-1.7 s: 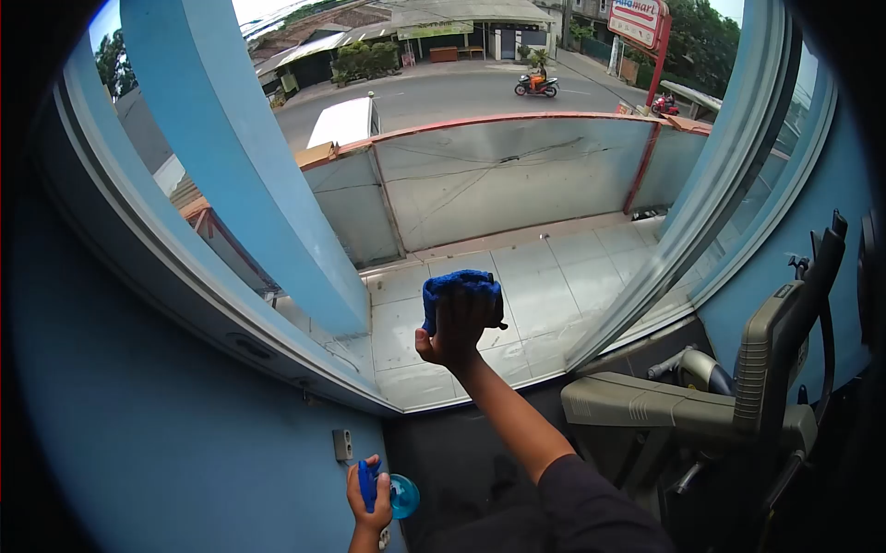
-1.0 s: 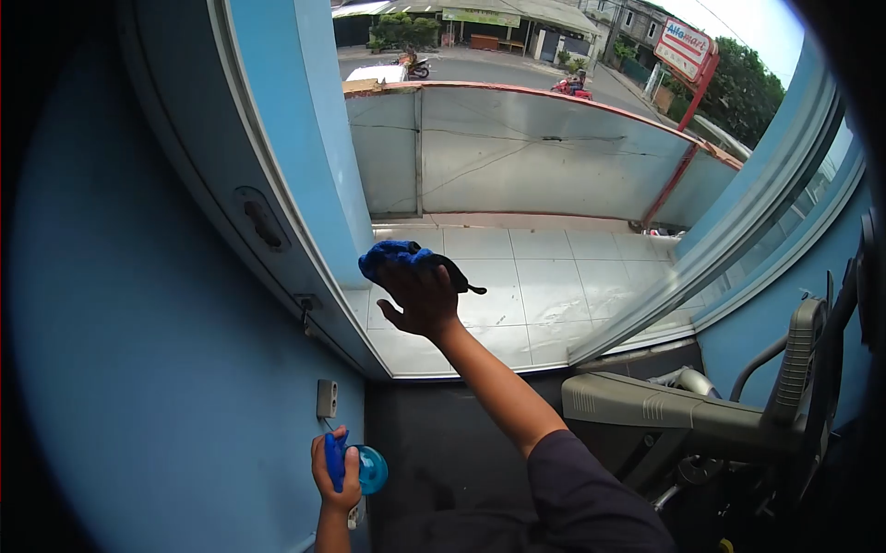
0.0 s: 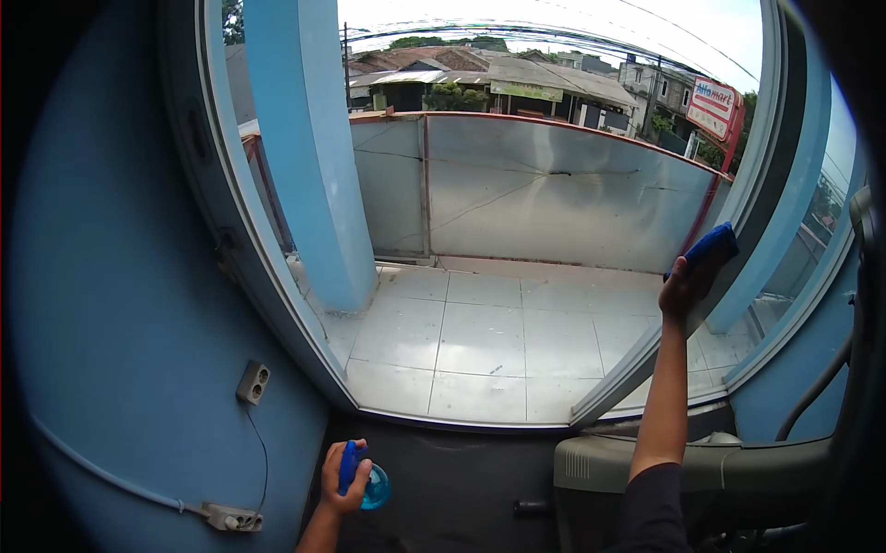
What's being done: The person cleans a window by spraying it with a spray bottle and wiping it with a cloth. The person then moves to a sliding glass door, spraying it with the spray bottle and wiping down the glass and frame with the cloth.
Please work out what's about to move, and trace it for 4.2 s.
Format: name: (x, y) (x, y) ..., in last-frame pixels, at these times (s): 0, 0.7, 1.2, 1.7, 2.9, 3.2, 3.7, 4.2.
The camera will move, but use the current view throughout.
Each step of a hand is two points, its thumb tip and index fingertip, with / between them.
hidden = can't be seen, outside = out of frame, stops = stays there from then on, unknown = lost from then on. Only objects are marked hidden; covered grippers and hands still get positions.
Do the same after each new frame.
blue cleaning cloth: (707, 250) (419, 242) (289, 255) (507, 306) (361, 329) (326, 336) (500, 378) (609, 382)
blue spray bottle: (364, 480) (296, 439) (278, 448) (314, 439) (314, 444) (284, 436) (331, 436) (402, 460)
left hand: (368, 464)/(360, 446) (301, 425)/(299, 411) (279, 434)/(277, 422) (314, 424)/(312, 408) (319, 436)/(317, 424) (289, 429)/(287, 419) (334, 432)/(331, 413) (405, 457)/(409, 438)
right hand: (680, 261)/(721, 242) (370, 265)/(427, 226) (258, 290)/(269, 251) (477, 327)/(485, 301) (342, 344)/(341, 319) (312, 351)/(305, 335) (475, 386)/(489, 370) (590, 387)/(616, 375)

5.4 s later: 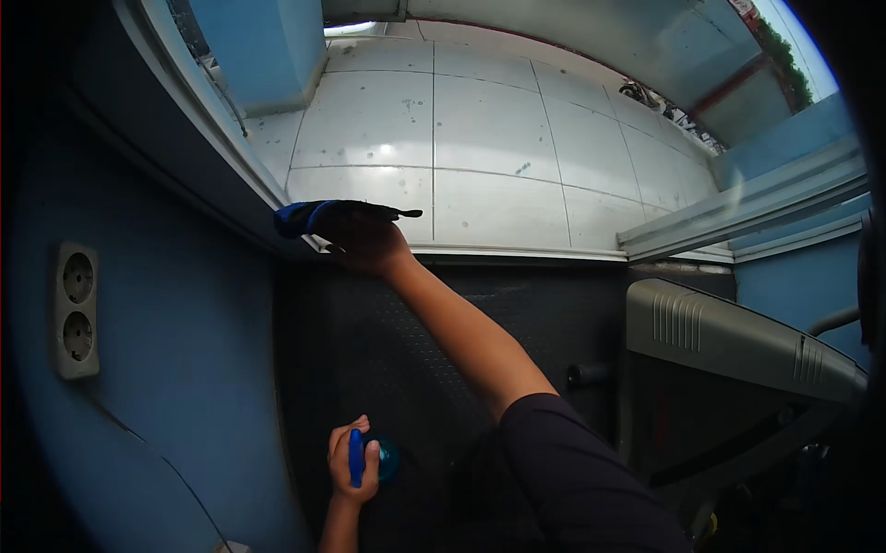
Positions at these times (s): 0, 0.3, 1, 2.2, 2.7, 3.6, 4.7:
blue cleaning cloth: (332, 218) (545, 215) (668, 238) (368, 218) (613, 234) (611, 252) (358, 258)
blue spray bottle: (371, 459) (392, 458) (461, 453) (421, 454) (442, 452) (444, 444) (414, 442)
left hand: (374, 445)/(363, 425) (392, 444)/(382, 424) (466, 440)/(460, 426) (424, 440)/(416, 428) (444, 437)/(434, 425) (443, 432)/(433, 420) (414, 429)/(400, 415)
right hand: (331, 247)/(318, 221) (515, 234)/(522, 214) (654, 231)/(665, 231) (381, 233)/(357, 216) (596, 248)/(610, 231) (572, 257)/(600, 248) (383, 275)/(381, 270)

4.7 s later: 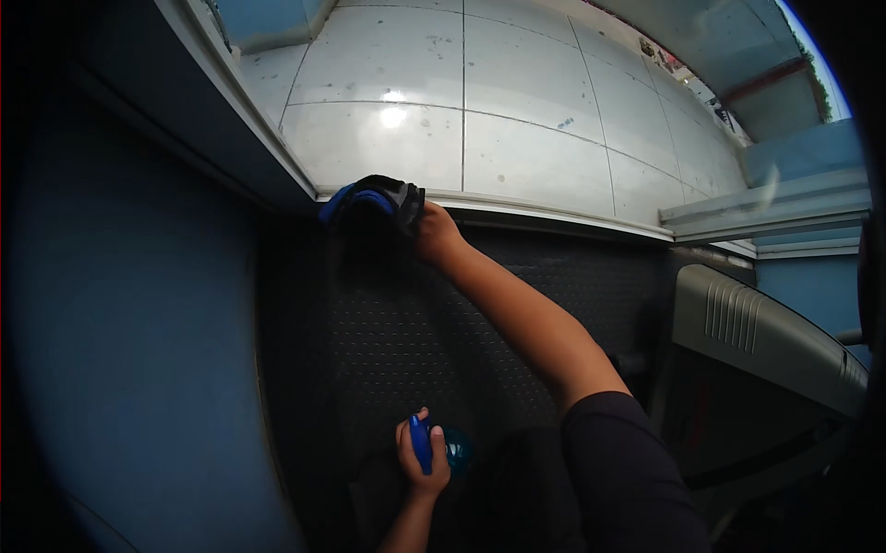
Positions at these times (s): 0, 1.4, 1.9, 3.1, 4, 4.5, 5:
blue cleaning cloth: (371, 210) (680, 239) (439, 231) hidden hidden hidden hidden
blue spray bottle: (438, 448) (469, 442) (456, 489) hidden hidden hidden hidden
left hand: (437, 432)/(421, 413) (464, 423)/(451, 409) (459, 472)/(446, 457) unknown
right hand: (403, 232)/(400, 226) (663, 227)/(674, 234) (459, 342)/(524, 230) unknown

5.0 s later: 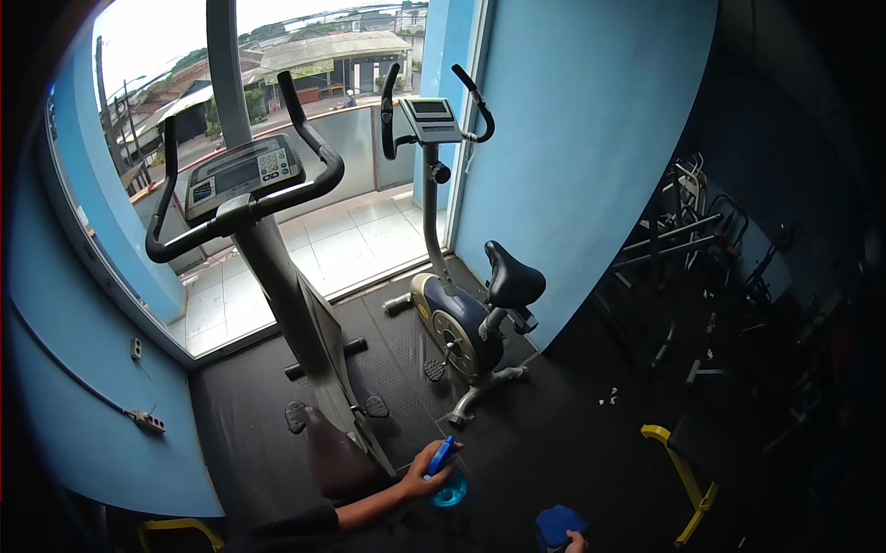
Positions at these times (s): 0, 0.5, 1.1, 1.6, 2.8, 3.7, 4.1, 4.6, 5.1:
blue cleaning cloth: (559, 525) (551, 394) (435, 297) (405, 185) (469, 29) (300, 13) (255, 13) outside (482, 20)
blue spray bottle: (444, 477) (452, 380) (377, 258) (336, 114) (389, 49) (331, 91) (310, 92) (334, 81) (339, 79)
left hand: (456, 466)/(457, 449) (451, 363)/(444, 352) (375, 247)/(364, 240) (340, 105)/(335, 98) (404, 33)/(394, 34) (335, 82)/(325, 85) (319, 92)/(314, 87) (344, 81)/(341, 80) (349, 80)/(345, 78)
right hand: (542, 537)/(537, 532) (542, 379)/(536, 382) (445, 291)/(438, 294) (416, 177)/(407, 182) (480, 21)/(478, 22) (286, 29)/(288, 11) (247, 21)/(245, 13) outside (480, 14)/(486, 7)

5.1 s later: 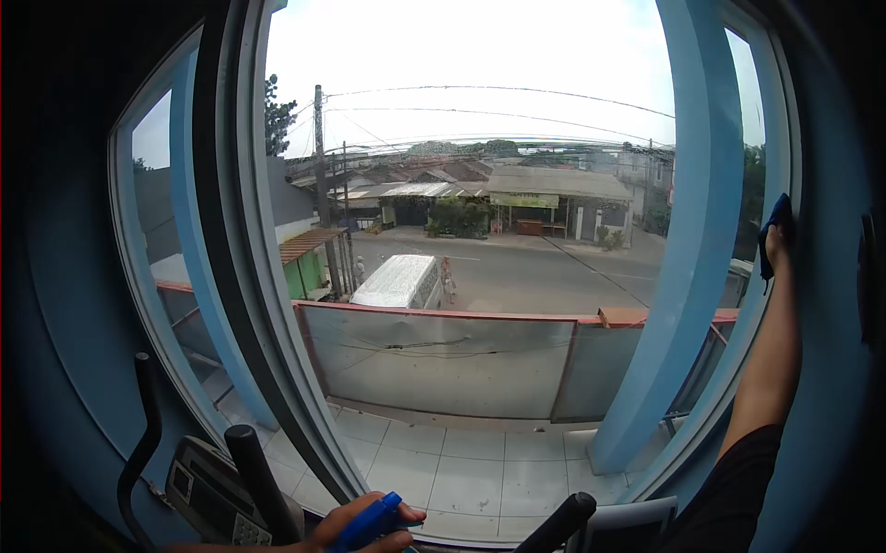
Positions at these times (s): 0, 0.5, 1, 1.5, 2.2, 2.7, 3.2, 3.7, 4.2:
blue cleaning cloth: (775, 232) (730, 124) (264, 139) (476, 93) (771, 252) (488, 202) (281, 253) (450, 268) (711, 271)
blue spray bottle: (374, 528) (305, 545) outside outside outside outside outside outside outside
left hand: (404, 541)/(407, 514) outside/(339, 542) outside outside outside/(381, 536) outside outside outside outside
right hand: (773, 218)/(780, 202) (708, 108)/(723, 100) (256, 159)/(241, 125) (460, 100)/(446, 80) (750, 255)/(763, 235) (472, 243)/(466, 187) (274, 269)/(257, 238) (442, 319)/(418, 278) (696, 293)/(720, 262)

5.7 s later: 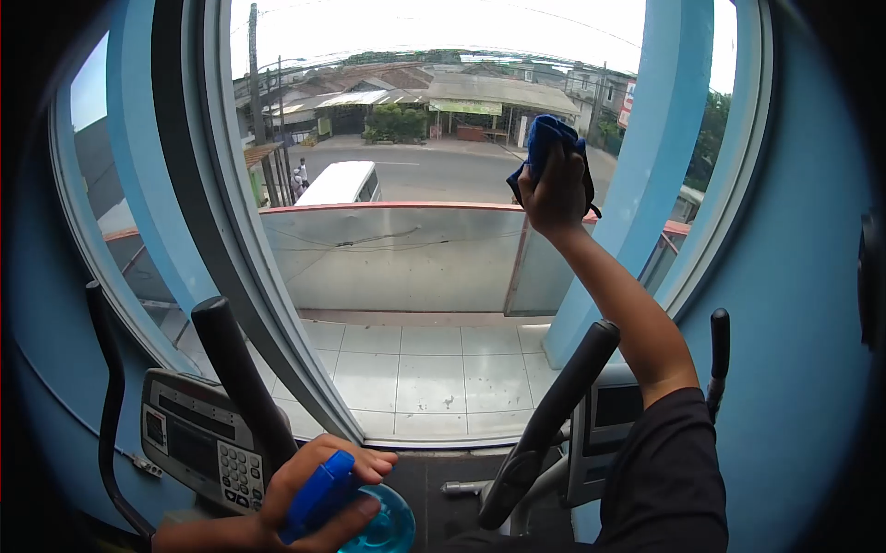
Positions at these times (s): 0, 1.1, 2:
blue cleaning cloth: (554, 156) (307, 205) (689, 224)
blue spray bottle: (354, 510) (258, 525) (392, 478)
left hand: (378, 509)/(369, 477) (273, 522)/(272, 488) (407, 479)/(379, 429)
right hand: (531, 170)/(562, 141) (305, 225)/(280, 217) (683, 217)/(704, 207)

